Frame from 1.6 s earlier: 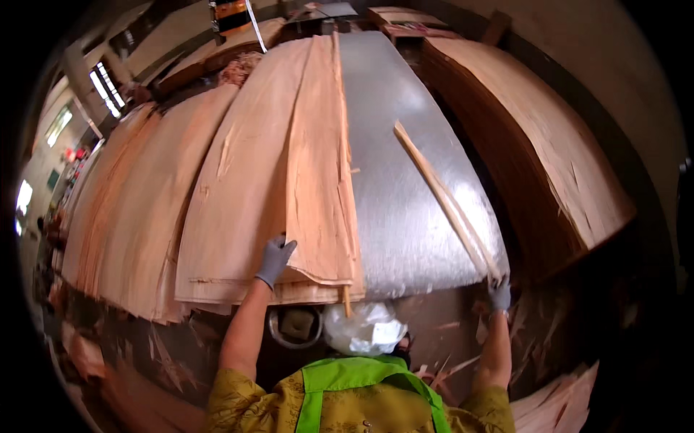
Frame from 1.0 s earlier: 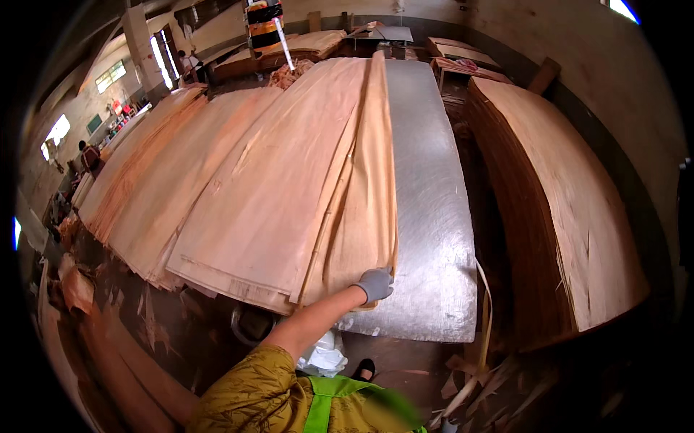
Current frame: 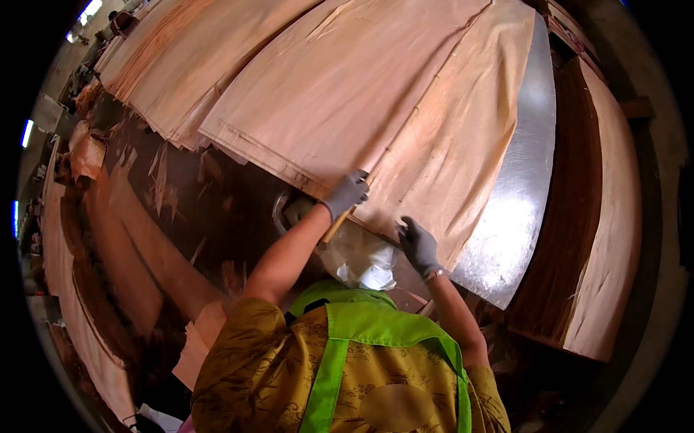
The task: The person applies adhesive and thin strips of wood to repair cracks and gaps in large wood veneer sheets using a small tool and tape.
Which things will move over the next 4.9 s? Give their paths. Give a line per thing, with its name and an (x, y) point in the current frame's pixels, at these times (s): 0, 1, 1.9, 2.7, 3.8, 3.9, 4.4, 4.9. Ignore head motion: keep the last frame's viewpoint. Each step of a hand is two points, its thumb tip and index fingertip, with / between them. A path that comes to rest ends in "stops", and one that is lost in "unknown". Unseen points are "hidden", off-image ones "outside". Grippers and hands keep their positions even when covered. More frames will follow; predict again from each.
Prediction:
large cracked veneer sheet: (390, 108) (394, 98) (476, 107) (460, 123) (439, 108) (441, 104) (444, 118) (468, 110)
long bamboo stick: (412, 116) (388, 99) (512, 144) (545, 195) (542, 161) (544, 157) (541, 191) (539, 208)
small dark knife: (401, 224) (466, 220) (590, 295) (522, 303) (490, 297) (493, 296) (492, 295) (488, 291)
left hand: (364, 184)/(366, 178) (314, 227)/(314, 214) (423, 255)/(422, 235) (492, 241)/(491, 223) (350, 188)/(345, 190) (346, 181)/(347, 190) (355, 139)/(356, 151) (387, 104)/(390, 114)
right hand: (400, 231)/(404, 219) (464, 220)/(475, 206) (583, 288)/(582, 285) (521, 298)/(520, 301) (480, 293)/(477, 289) (482, 292)/(477, 288) (481, 295)/(477, 288) (480, 288)/(476, 281)

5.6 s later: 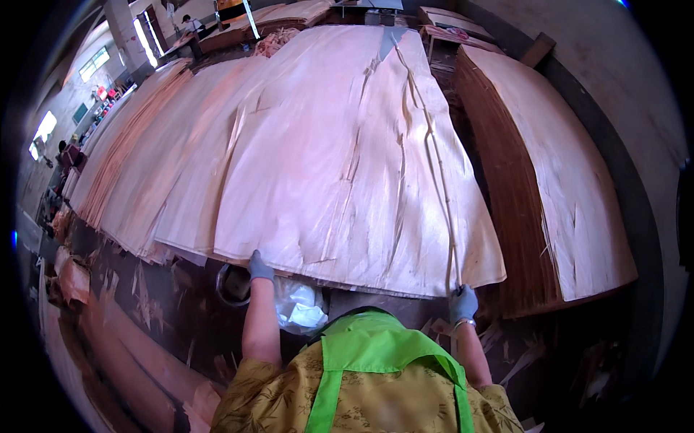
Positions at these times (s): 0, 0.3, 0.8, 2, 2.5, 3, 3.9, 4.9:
large cracked veneer sheet: (347, 168) (347, 164) (335, 179) (335, 170) stops
long bamboo stick: (439, 165) (445, 168) (444, 177) (562, 176) (567, 168) stops
curled veneer strip: hidden hidden hidden hidden hidden hidden outside (143, 347)
small dark knife: (460, 290) (471, 274) (465, 296) (558, 283) (523, 240) hidden hidden hidden
left hand: (267, 261)/(257, 249) (275, 254)/(269, 246) (264, 257)/(263, 257) (626, 311)/(628, 298) (424, 302)/(415, 293) (361, 376)/(362, 375) outside (271, 301)/(214, 337)
right hand: (456, 289)/(460, 291) (466, 276)/(469, 276) (459, 297)/(459, 295) (555, 278)/(552, 283) (520, 240)/(522, 234) (460, 258)/(459, 252) (364, 323)/(358, 320) (532, 229)/(532, 229)

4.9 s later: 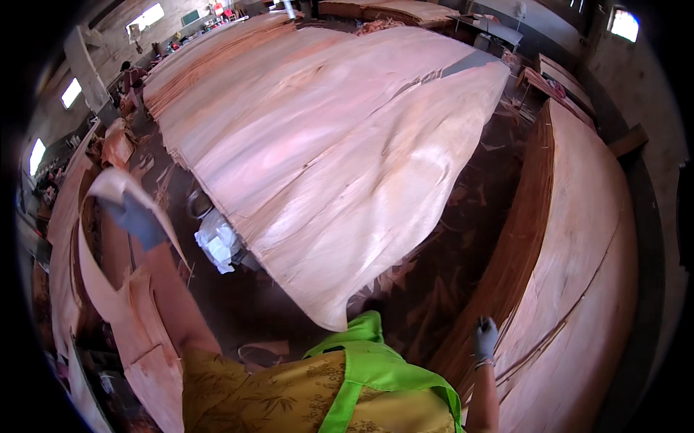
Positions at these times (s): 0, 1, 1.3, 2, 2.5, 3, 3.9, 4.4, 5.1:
curled veneer strip: (103, 195) (342, 86) (358, 88) (366, 93) (366, 86) stops
white tape piece: hidden (280, 2) (280, 2) (280, 2) (280, 2) outside (368, 57) (449, 64) (509, 77)
small dark knife: hidden hidden hidden hidden (306, 20) (299, 30) (396, 89) (460, 82) (509, 83)
left hand: (124, 188)/(103, 188) (351, 107)/(350, 100) (394, 131)/(387, 132) (394, 137)/(383, 136) (387, 143)/(379, 142) (343, 139)/(332, 139) (343, 42)/(342, 42) (444, 73)/(438, 67) (507, 79)/(507, 75)
right hand: (478, 322)/(479, 322) (491, 179)/(484, 176) (480, 144)/(471, 151) (443, 144)/(438, 150) (301, 25)/(297, 23) (284, 9)/(280, 13) (382, 83)/(377, 91) (451, 82)/(448, 74) (516, 89)/(514, 86)

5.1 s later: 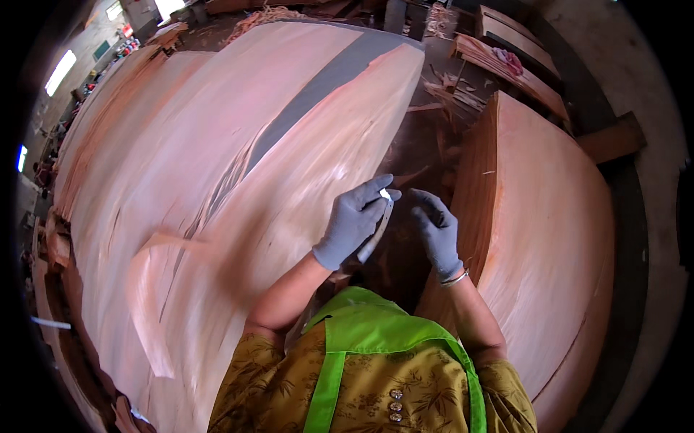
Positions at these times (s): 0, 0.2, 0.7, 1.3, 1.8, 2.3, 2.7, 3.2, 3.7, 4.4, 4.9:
large cracked veneer sheet: (222, 189) (222, 189) (222, 189) (222, 189) (222, 189) (318, 80) (336, 63) (329, 63) (316, 83) (324, 71) (303, 99)
white tape piece: (381, 220) (410, 172) (501, 152) hidden hidden hidden hidden hidden hidden hidden hidden
small dark knife: (390, 206) (428, 170) (503, 141) (468, 100) (452, 84) hidden hidden hidden hidden (366, 37) (354, 38)
left hand: (384, 202)/(389, 178) (405, 164)/(412, 145) (408, 120)/(405, 112) (427, 99)/(424, 99) (420, 80)/(416, 81) (421, 95)/(415, 102) (407, 90)/(395, 89) (391, 76)/(379, 78) (379, 71)/(367, 68) (377, 60)/(364, 55) (377, 61)/(363, 56)
right hand: (413, 212)/(413, 196) (413, 171)/(411, 166) (501, 150)/(497, 150) (485, 129)/(484, 134) (451, 87)/(449, 83) (424, 73)/(420, 75) (427, 52)/(426, 54) (409, 36)/(405, 36) (403, 47)/(405, 49) (365, 38)/(365, 39) (352, 41)/(349, 40)

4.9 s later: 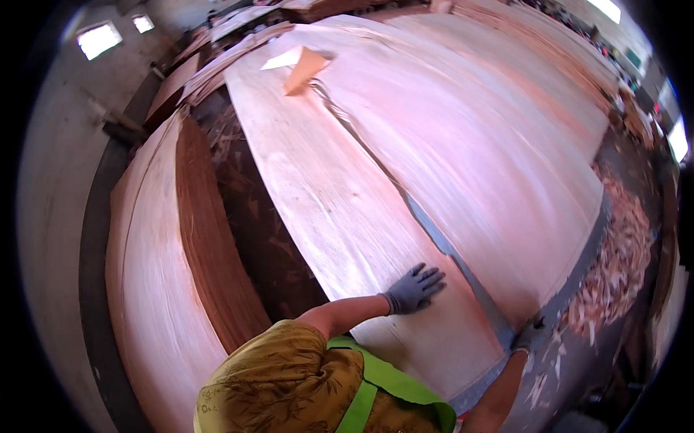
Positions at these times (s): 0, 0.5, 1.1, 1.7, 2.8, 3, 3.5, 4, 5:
large cracked veneer sheet: (396, 173) (385, 159) (393, 164) (429, 200) (420, 190) (422, 192) (398, 163) (393, 168) (379, 161)
small dark knife: (538, 323) (546, 314) (541, 318) (536, 323) (541, 321) (543, 314) (551, 311) (556, 320) (432, 357)
right hand: (534, 317)/(539, 314) (541, 309)/(544, 304) (544, 306)/(545, 304) (549, 306)/(546, 311) (546, 304)/(544, 310) (543, 305)/(539, 310) (543, 307)/(547, 299) (545, 322)/(547, 320) (434, 344)/(428, 346)

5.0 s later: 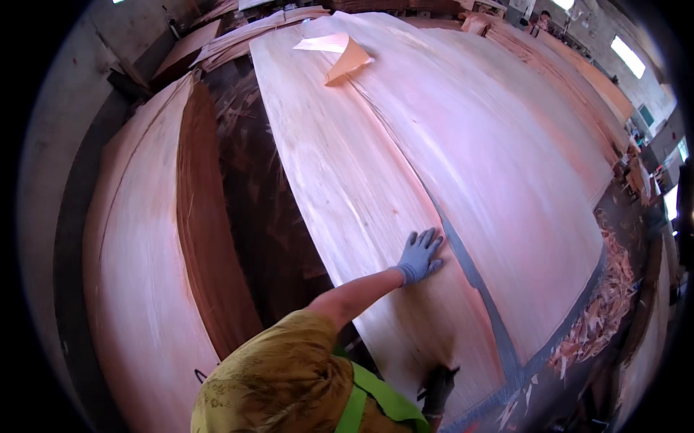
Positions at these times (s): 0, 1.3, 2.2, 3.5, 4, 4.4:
large cracked veneer sheet: (423, 179) (403, 157) (386, 147) (412, 195) stops
small dark knife: (442, 379) (401, 416) (349, 338) (347, 332) (390, 337) (452, 294)
left hand: (440, 261)/(440, 236) (338, 188)/(332, 168) (371, 124)/(376, 107) (364, 160)/(380, 146) (363, 146)/(378, 130) (365, 144)/(378, 129)
right hand: (445, 367)/(439, 368) (430, 396)/(427, 393) (352, 326)/(351, 330) (354, 323)/(348, 322) (386, 327)/(392, 333) (470, 287)/(464, 286)

